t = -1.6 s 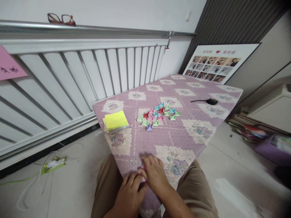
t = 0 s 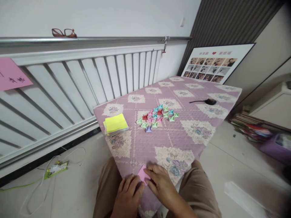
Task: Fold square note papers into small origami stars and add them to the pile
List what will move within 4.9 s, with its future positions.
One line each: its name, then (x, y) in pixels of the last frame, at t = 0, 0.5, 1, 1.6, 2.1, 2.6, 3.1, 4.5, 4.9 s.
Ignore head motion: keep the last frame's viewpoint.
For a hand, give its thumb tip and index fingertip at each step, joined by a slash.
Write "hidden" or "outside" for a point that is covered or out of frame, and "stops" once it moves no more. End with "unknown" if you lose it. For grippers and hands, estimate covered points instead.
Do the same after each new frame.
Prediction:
left hand: (139, 193)/(144, 183) (140, 180)/(143, 175) (139, 175)/(140, 177) (139, 170)/(137, 174) (138, 169)/(138, 169) (141, 173)/(143, 170) (139, 178)/(144, 170) (141, 178)/(142, 176) (141, 182)/(143, 176)
right hand: (148, 180)/(143, 171) (149, 183)/(143, 172) (149, 175)/(148, 175) (149, 169)/(152, 174) (149, 169)/(151, 171) (149, 175)/(146, 169) (146, 187)/(143, 169) (146, 186)/(144, 168) (146, 183)/(144, 169)

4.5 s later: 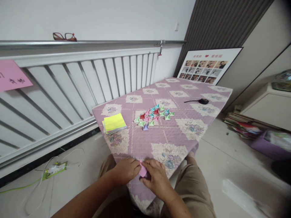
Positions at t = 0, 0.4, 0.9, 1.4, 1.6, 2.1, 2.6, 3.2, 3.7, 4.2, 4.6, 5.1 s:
left hand: (138, 171)/(139, 170) (138, 175)/(140, 170) (139, 167)/(141, 167) (137, 168)/(138, 172) (137, 167)/(138, 171) (138, 172)/(137, 171) (137, 181)/(141, 174) (133, 177)/(138, 171) (138, 173)/(139, 170) (138, 168)/(139, 170) (138, 172)/(140, 172) (137, 172)/(138, 171)
right hand: (143, 178)/(141, 163) (142, 175)/(141, 163) (146, 170)/(141, 165) (145, 170)/(144, 173) (146, 168)/(145, 170) (146, 170)/(145, 171) (143, 180)/(139, 170) (149, 180)/(144, 169) (147, 178)/(143, 169) (147, 174)/(144, 170) (146, 171)/(144, 172) (145, 175)/(144, 170)

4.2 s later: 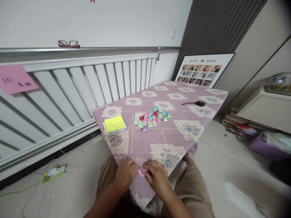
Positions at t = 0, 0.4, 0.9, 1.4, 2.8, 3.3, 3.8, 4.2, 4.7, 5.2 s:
pink folded note paper: (142, 172) (142, 173) (142, 172) (143, 174) (145, 178) (147, 175) (148, 175) (147, 173) (146, 177) (146, 176)
left hand: (138, 168)/(139, 169) (138, 171)/(140, 171) (137, 171)/(138, 170) (138, 174)/(141, 169) (144, 170)/(144, 170) (144, 172)/(142, 179) (148, 179)/(149, 178) (145, 176)/(145, 182) (143, 176)/(147, 174) (143, 178)/(143, 185)
right hand: (146, 172)/(143, 169) (145, 170)/(144, 171) (145, 174)/(143, 169) (145, 174)/(145, 175) (144, 173)/(149, 182) (146, 176)/(147, 180) (152, 173)/(152, 179) (152, 173)/(152, 180) (151, 174)/(150, 178) (149, 177)/(150, 181)

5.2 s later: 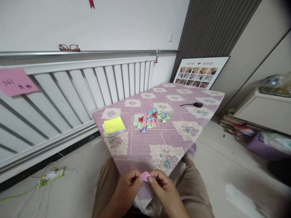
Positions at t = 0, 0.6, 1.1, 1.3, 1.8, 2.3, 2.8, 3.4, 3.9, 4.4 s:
pink folded note paper: (145, 177) (144, 181) (143, 177) (142, 177) (142, 177) (143, 175) (143, 176) (146, 177) (145, 162) (143, 164)
left hand: (142, 179)/(142, 185) (140, 176)/(143, 174) (145, 183)/(146, 170) (144, 182)/(145, 169) (144, 182)/(145, 169) (145, 180)/(145, 167) (143, 181)/(144, 168) (141, 181)/(148, 173) (138, 163)/(142, 164) (138, 162)/(142, 164)
right hand: (148, 177)/(149, 181) (145, 186)/(147, 184) (147, 180)/(148, 183) (147, 180)/(147, 182) (146, 178)/(147, 183) (146, 181)/(147, 183) (146, 181)/(148, 182) (150, 179)/(146, 178) (147, 162)/(145, 164) (147, 162)/(145, 165)

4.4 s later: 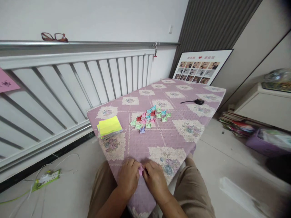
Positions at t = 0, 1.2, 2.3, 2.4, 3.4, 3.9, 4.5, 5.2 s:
left hand: (136, 168)/(140, 169) (140, 182)/(143, 172) (138, 188)/(143, 173) (138, 188)/(142, 172) (139, 188)/(143, 174) (136, 174)/(140, 171) (136, 169)/(138, 171) (136, 165)/(135, 168)
right hand: (146, 167)/(144, 171) (149, 181)/(141, 173) (141, 160)/(144, 149) (142, 160)/(145, 149) (146, 163)/(144, 165) (144, 173)/(139, 164) (144, 168)/(144, 170) (142, 162)/(145, 168)

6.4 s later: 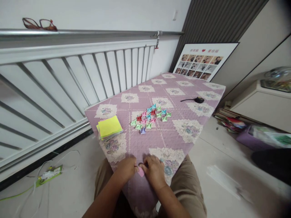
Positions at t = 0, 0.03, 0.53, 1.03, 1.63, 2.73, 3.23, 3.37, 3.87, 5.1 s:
left hand: (137, 169)/(136, 167) (137, 169)/(136, 167) (136, 171)/(139, 169) (138, 171)/(139, 171) (139, 170)/(139, 170) (139, 168)/(140, 169) (138, 171)/(140, 171) (138, 172)/(141, 170) (137, 180)/(143, 172) unknown
right hand: (143, 163)/(145, 164) (143, 163)/(145, 164) (144, 175)/(139, 167) (144, 177)/(139, 166) (142, 174)/(140, 167) (147, 168)/(145, 170) (146, 170)/(144, 172) (147, 172)/(143, 171) (148, 176)/(142, 169) (146, 170)/(148, 168)

